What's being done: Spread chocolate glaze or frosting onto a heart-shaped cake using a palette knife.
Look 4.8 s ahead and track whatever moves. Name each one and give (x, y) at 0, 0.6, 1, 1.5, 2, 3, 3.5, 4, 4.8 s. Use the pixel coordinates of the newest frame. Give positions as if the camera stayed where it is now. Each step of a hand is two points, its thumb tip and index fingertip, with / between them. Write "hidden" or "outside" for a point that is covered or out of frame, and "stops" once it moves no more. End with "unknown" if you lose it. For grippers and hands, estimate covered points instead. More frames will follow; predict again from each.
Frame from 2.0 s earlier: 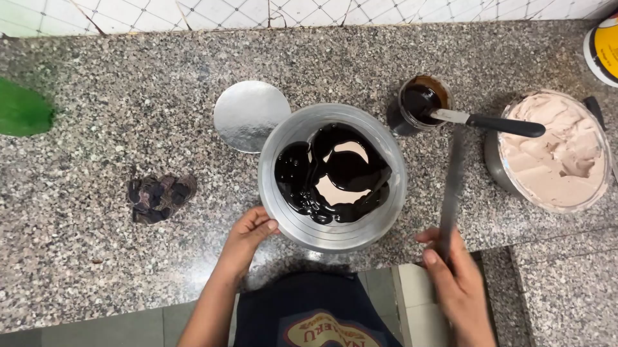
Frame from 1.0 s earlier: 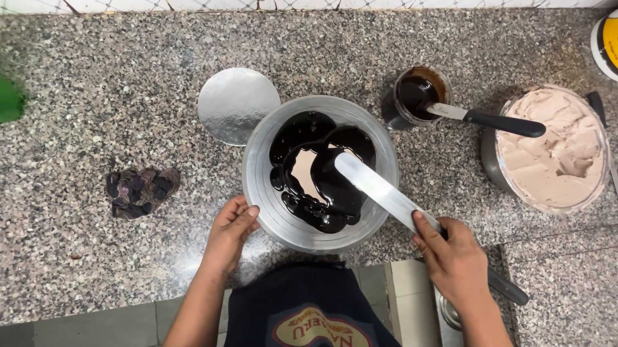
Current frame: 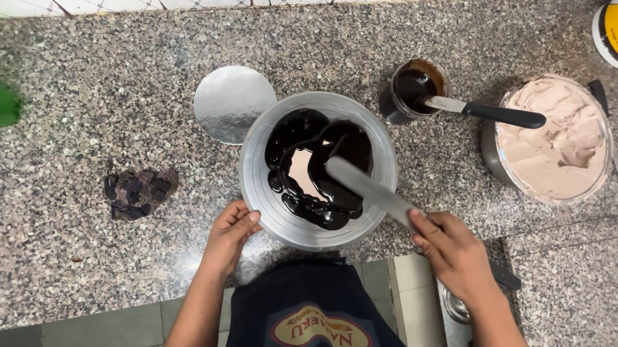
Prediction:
long steel palette knife with black handle: (417, 221) (416, 223) (419, 225) (423, 230) (427, 231) (422, 216) (426, 227) (410, 230) (382, 235)
left hand: (254, 214)/(259, 205) (243, 211)/(255, 208) (249, 218)/(258, 214) (250, 223)/(258, 220) (256, 230)/(263, 227) (247, 221)/(254, 216) (252, 226)/(259, 221) (254, 221)/(264, 216) (254, 220)/(264, 217)
right hand: (416, 238)/(413, 213) (412, 242)/(410, 215) (414, 242)/(414, 216) (417, 247)/(416, 221) (419, 247)/(419, 221) (411, 233)/(411, 205) (413, 240)/(416, 213) (401, 246)/(402, 217) (373, 254)/(373, 222)

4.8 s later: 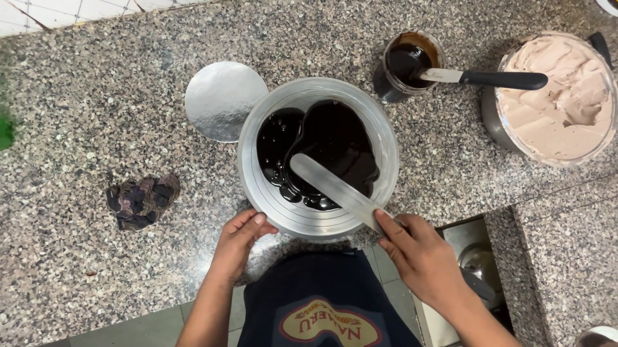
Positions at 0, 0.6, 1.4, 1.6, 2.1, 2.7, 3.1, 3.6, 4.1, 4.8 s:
long steel palette knife with black handle: (388, 224) (394, 239) (417, 248) (413, 248) (419, 239) (408, 237) stops
left hand: (260, 217)/(270, 213) (280, 231)/(290, 228) (254, 211)/(265, 209) (273, 229)/(281, 227) (274, 230)/(283, 230) (265, 219)/(273, 217) (267, 223)/(274, 219) (266, 225)/(272, 220) (263, 221)/(270, 217) (269, 230)/(276, 227)
right hand: (381, 243)/(379, 211) (389, 258)/(388, 227) (408, 263)/(413, 234) (403, 264)/(406, 234) (406, 253)/(413, 224) (396, 251)/(401, 222) stops

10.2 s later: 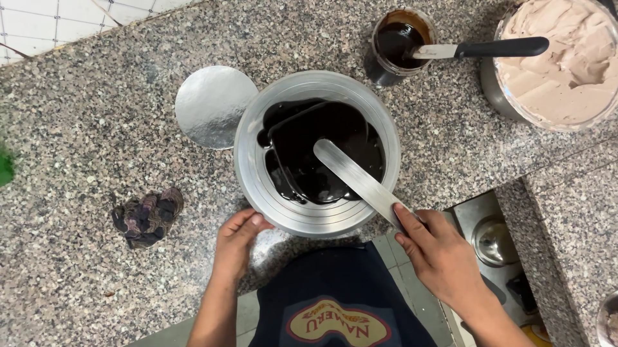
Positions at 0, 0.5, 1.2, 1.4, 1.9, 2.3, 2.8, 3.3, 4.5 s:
long steel palette knife with black handle: (404, 218) (404, 218) (400, 218) (398, 219) (391, 222) (379, 239) (424, 190) (417, 106) (422, 196)
metal turntable with heart-shaped cake: (318, 153) (317, 153) (318, 154) (318, 154) (318, 152) (319, 152) (303, 147) stops
left hand: (258, 219)/(265, 211) (269, 228)/(276, 223) (257, 219)/(263, 210) (258, 219)/(265, 210) (260, 220)/(267, 211) (258, 220)/(267, 212) (169, 200)/(158, 195) (172, 207)/(146, 197) outside
right hand: (397, 239)/(397, 205) (397, 238)/(397, 205) (394, 239)/(395, 206) (395, 240)/(394, 206) (387, 244)/(386, 210) (378, 259)/(372, 225) (440, 222)/(422, 220) (410, 125)/(423, 97) (415, 215)/(430, 187)

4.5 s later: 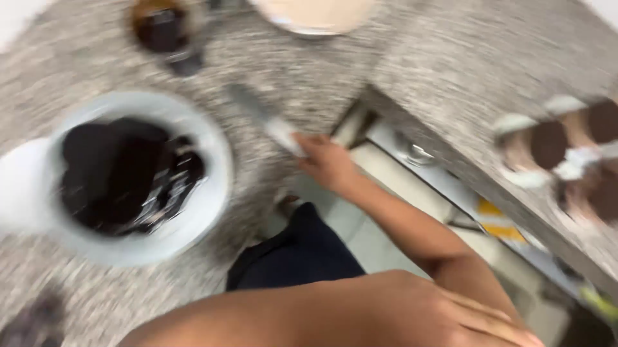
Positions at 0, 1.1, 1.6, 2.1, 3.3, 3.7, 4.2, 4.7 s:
long steel palette knife with black handle: (295, 145) (248, 169) (54, 339) hidden (144, 168) (94, 167) outside (273, 12)
metal turntable with heart-shaped cake: (135, 178) (135, 178) (135, 178) (135, 178) (159, 176) (161, 170) (119, 190) (119, 190)
dark crumpled cloth: (37, 323) outside (60, 330) (1, 338) outside stops
left hand: outside (43, 286)/outside (61, 337)/(58, 307) (42, 296)/(2, 317) (154, 244)/(167, 222) (172, 236)/(175, 222) outside outside
right hand: (301, 164)/(295, 133) (268, 211)/(254, 195) (116, 330)/(83, 322) (307, 218)/(300, 212) (196, 159)/(128, 176) (134, 174)/(92, 176) outside (239, 7)/(244, 8)

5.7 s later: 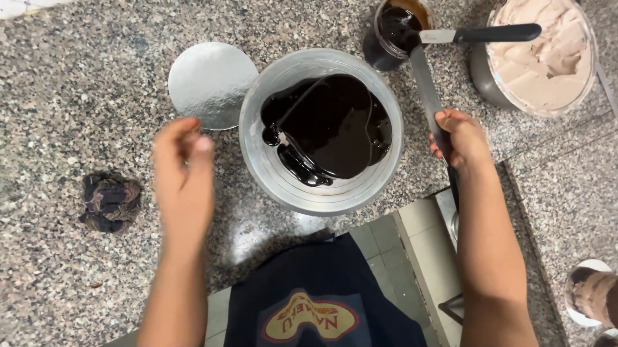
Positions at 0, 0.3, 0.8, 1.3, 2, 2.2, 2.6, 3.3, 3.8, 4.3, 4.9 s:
long steel palette knife with black handle: (439, 125) (444, 145) (457, 191) (449, 223) (449, 231) (448, 230) (452, 231) (456, 234) (457, 237) (414, 214) (434, 155)
metal turntable with heart-shaped cake: (322, 132) (322, 132) (314, 143) (317, 140) (319, 139) (318, 139) (317, 140) (315, 139) (316, 140) (299, 144) (293, 150)
left hand: (210, 149)/(196, 133) (248, 180)/(251, 172) (232, 202)/(239, 188) (237, 202)/(243, 195) (241, 201)/(248, 192) (242, 202)/(249, 193) (241, 203)/(249, 195) (241, 204)/(247, 196) (240, 204)/(246, 198) (210, 205)/(223, 201) (231, 215)/(233, 199)
right hand: (440, 114)/(434, 116) (444, 133)/(437, 132) (464, 184)/(453, 180) (450, 222)/(440, 218) (448, 235)/(447, 226) (450, 237)/(452, 223) (453, 239)/(458, 224) (460, 243)/(462, 226) (459, 245)/(464, 230) (429, 221)/(415, 215) (436, 168)/(428, 152)

